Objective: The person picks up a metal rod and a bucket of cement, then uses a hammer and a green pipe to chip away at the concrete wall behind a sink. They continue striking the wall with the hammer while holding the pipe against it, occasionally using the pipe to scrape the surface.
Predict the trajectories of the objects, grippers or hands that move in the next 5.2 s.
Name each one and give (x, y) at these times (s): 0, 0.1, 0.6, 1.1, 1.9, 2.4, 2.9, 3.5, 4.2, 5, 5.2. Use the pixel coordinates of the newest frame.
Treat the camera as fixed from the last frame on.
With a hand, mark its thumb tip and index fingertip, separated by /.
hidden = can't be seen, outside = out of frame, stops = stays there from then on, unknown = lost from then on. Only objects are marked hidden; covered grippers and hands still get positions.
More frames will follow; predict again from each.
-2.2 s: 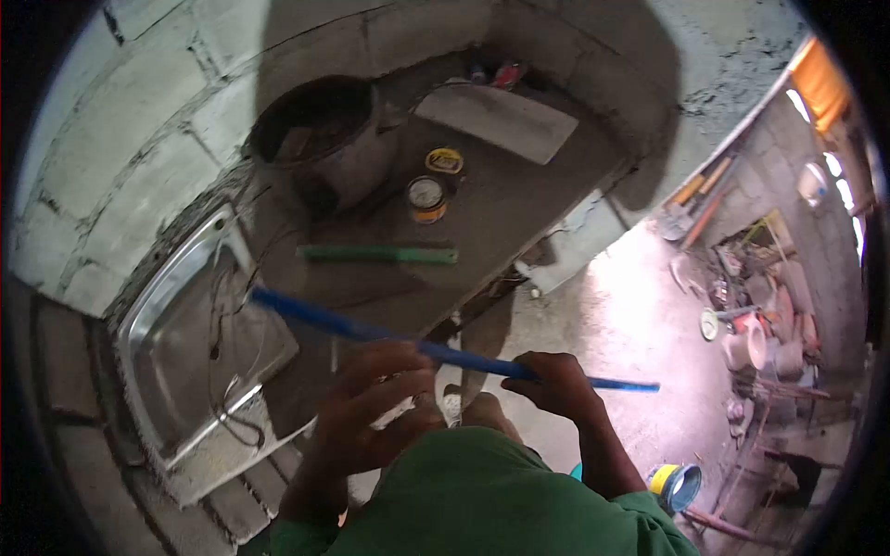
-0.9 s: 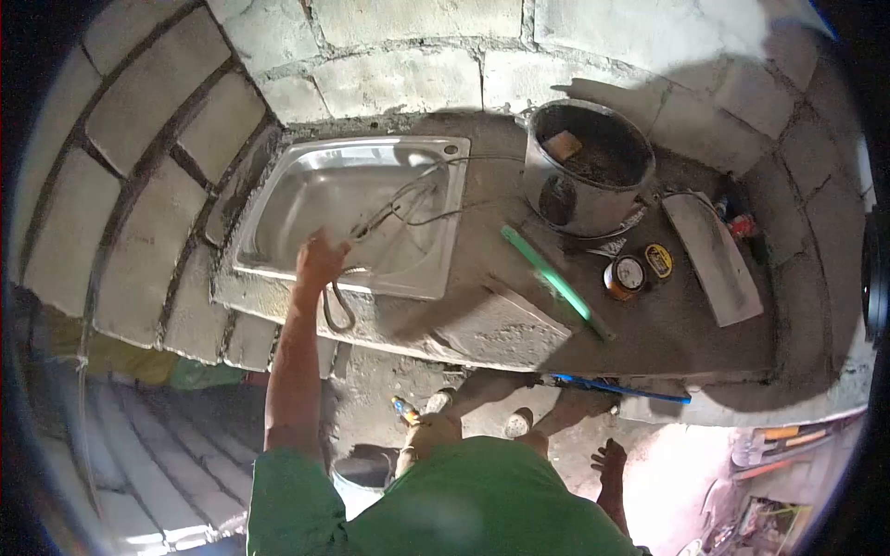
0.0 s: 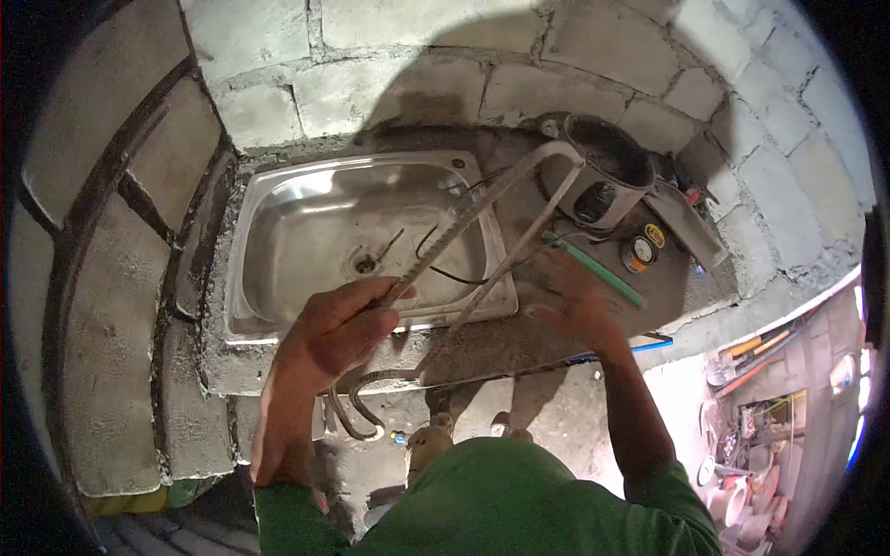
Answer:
bent metal rod: (466, 264) (443, 255) (330, 270) (680, 247) (651, 232) (657, 157) hidden hidden hidden hidden hidden
white bucket of cement: (598, 172) (598, 172) (598, 172) (598, 172) (642, 152) (795, 125) hidden (787, 440) (793, 430) (733, 514) (720, 520)
thin black wire: (434, 267) (434, 267) (644, 223) (670, 118) (695, 85) (812, 197) hidden (812, 465) (780, 467) (761, 467) (756, 472)
left hand: (393, 316)/(400, 294) (362, 333)/(373, 301) (261, 404)/(270, 361) (613, 315)/(600, 290) (594, 296)/(580, 281) (615, 165)/(606, 156) (598, 210)/(599, 202) (738, 417)/(731, 410) (730, 458)/(729, 455) (747, 420)/(745, 416) (759, 430)/(756, 428)
right hand: (542, 306)/(547, 266) (517, 302)/(519, 265) (663, 170)/(663, 161) (672, 169)/(675, 169) (674, 147)/(671, 145) (832, 125)/(833, 122) unknown

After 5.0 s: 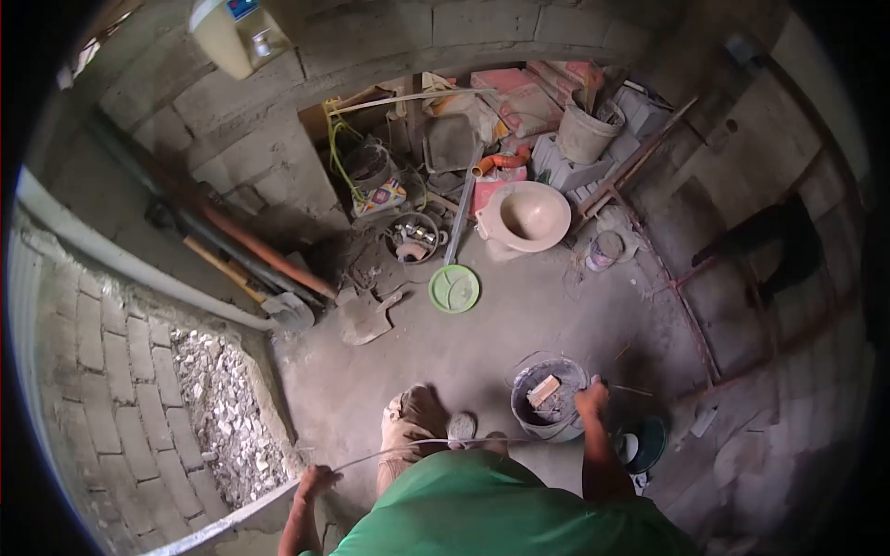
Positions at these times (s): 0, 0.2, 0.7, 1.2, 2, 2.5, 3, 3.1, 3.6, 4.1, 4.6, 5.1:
white bucket of cement: (551, 396) (556, 353) (560, 228) (498, 112) hidden hidden hidden hidden hidden hidden hidden hidden
thin black wire: (445, 441) (462, 374) (469, 213) (469, 138) hidden hidden hidden hidden hidden hidden hidden hidden
left hand: (339, 476)/(332, 477) (356, 416)/(352, 425) (399, 241)/(399, 252) (482, 153)/(485, 161) (495, 318)/(490, 341) (494, 510)/(491, 495) unknown
right hand: (586, 390)/(594, 381) (585, 358)/(593, 353) (581, 224)/(585, 226) (509, 100)/(506, 103) (535, 160)/(539, 155) (436, 284)/(439, 284) (391, 412)/(391, 405) (373, 434)/(375, 426) outside outside unknown

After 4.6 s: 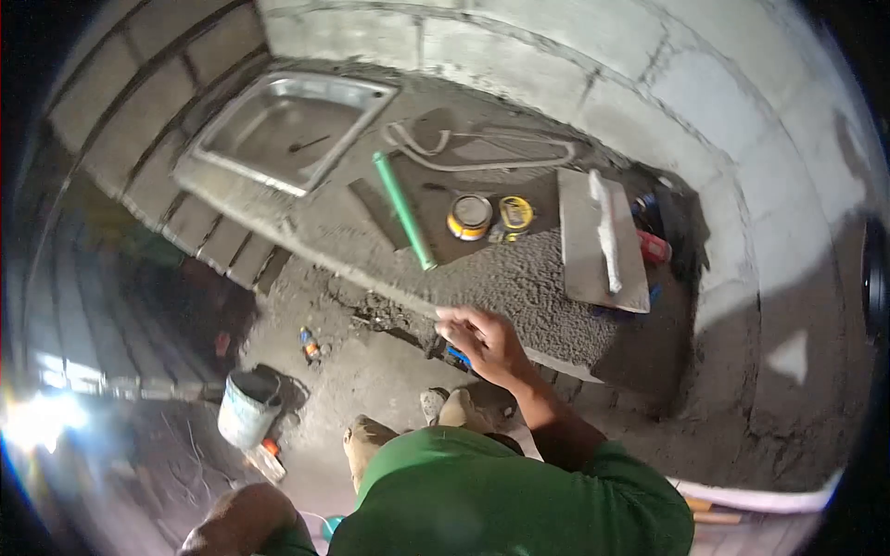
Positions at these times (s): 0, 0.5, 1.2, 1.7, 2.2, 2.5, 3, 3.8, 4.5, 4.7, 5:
short green pipe: (403, 210) (404, 204) (369, 166) (317, 173) (338, 204) (306, 302) (385, 348) (433, 338) (419, 337) (391, 376) (324, 448)
claw hammer: (387, 328) hidden hidden hidden hidden hidden hidden hidden (398, 332) (383, 371) (351, 459)
left hand: outside (340, 241)/(341, 235) (341, 212)/(359, 200) (308, 187)/(315, 172) (317, 206)/(319, 193) (296, 283)/(303, 272) (397, 359)/(390, 360) (437, 352)/(434, 342) (414, 352)/(414, 352) (368, 384)/(367, 383) (298, 431)/(303, 434)
right hand: (448, 333)/(445, 314) (413, 248)/(432, 233) (359, 235)/(384, 224) (345, 309)/(361, 296) (361, 416)/(368, 419) (337, 431)/(343, 434) (307, 433)/(320, 441) (307, 417)/(320, 427) (307, 419)/(317, 427) (312, 423)/(322, 432) (347, 466)/(341, 452)

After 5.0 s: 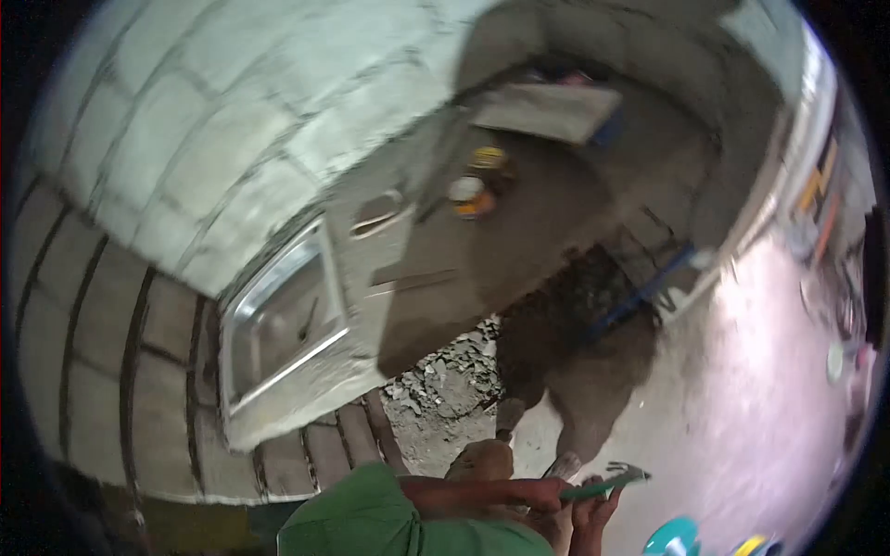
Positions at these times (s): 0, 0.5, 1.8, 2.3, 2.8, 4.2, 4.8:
short green pipe: (587, 491) (293, 318) (237, 264) (230, 259) stops
claw hammer: (612, 480) (662, 478) (238, 250) (250, 224) (231, 237) (226, 228) (192, 203)
left hand: (552, 507)/(558, 504) (283, 370)/(292, 350) (233, 279)/(236, 280) (226, 273)/(234, 281) (228, 277)/(232, 283) (228, 271)/(232, 277) (222, 269)/(227, 272)
right hand: (618, 481)/(601, 480) (672, 466)/(651, 483) (234, 257)/(243, 247) (253, 238)/(265, 236) (232, 242)/(241, 233) (226, 232)/(239, 223) (203, 228)/(214, 226)

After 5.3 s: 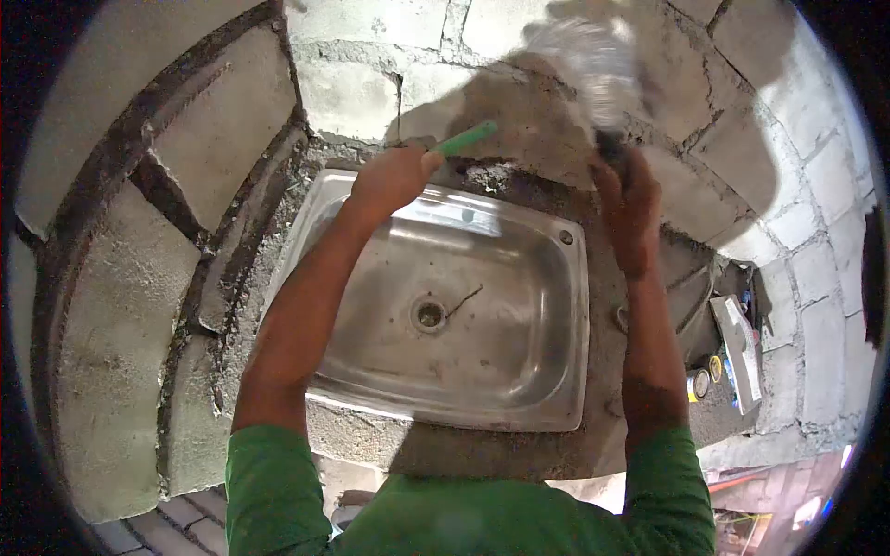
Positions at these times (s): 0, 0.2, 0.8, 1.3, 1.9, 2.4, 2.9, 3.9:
short green pipe: (456, 143) (453, 147) (454, 154) (465, 161) (444, 165) (448, 171) (453, 182) (453, 182)
claw hammer: (606, 111) (537, 156) (547, 156) (628, 177) (597, 191) (563, 166) (548, 178) (529, 172)
left hand: (438, 156)/(415, 162) (438, 155)/(416, 158) (440, 169)/(419, 180) (459, 188)/(443, 204) (437, 188)/(436, 216) (443, 202)/(439, 212) (453, 211)/(442, 217) (453, 204)/(441, 208)
right hand: (587, 166)/(598, 156) (556, 184)/(568, 170) (553, 193)/(571, 186) (631, 226)/(624, 236) (602, 236)/(602, 251) (562, 207)/(573, 198) (549, 219)/(565, 199) (534, 188)/(552, 175)

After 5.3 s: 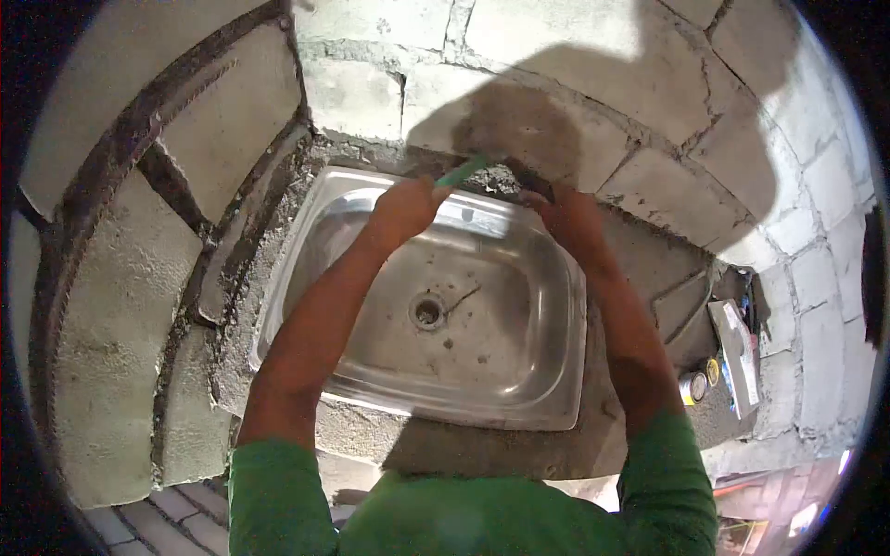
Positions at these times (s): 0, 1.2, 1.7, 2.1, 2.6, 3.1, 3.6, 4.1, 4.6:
short green pipe: (455, 177) (451, 157) (432, 168) (434, 167) (452, 155) (455, 155) (452, 159) (453, 154) (448, 163)
claw hammer: (531, 177) (579, 129) (563, 174) (587, 180) (574, 131) (576, 112) (592, 119) (588, 122) (537, 163)
left hand: (446, 189)/(424, 191) (437, 170)/(422, 180) (419, 198)/(402, 195) (423, 179)/(403, 198) (439, 168)/(419, 180) (440, 162)/(423, 175) (430, 174)/(427, 177) (436, 164)/(417, 177) (428, 165)/(411, 177)
right hand: (533, 196)/(548, 188) (561, 164)/(568, 164) (562, 203)/(571, 197) (595, 214)/(600, 215) (575, 171)/(574, 178) (558, 159)/(570, 149) (581, 165)/(586, 162) (587, 163)/(584, 164) (543, 193)/(554, 187)

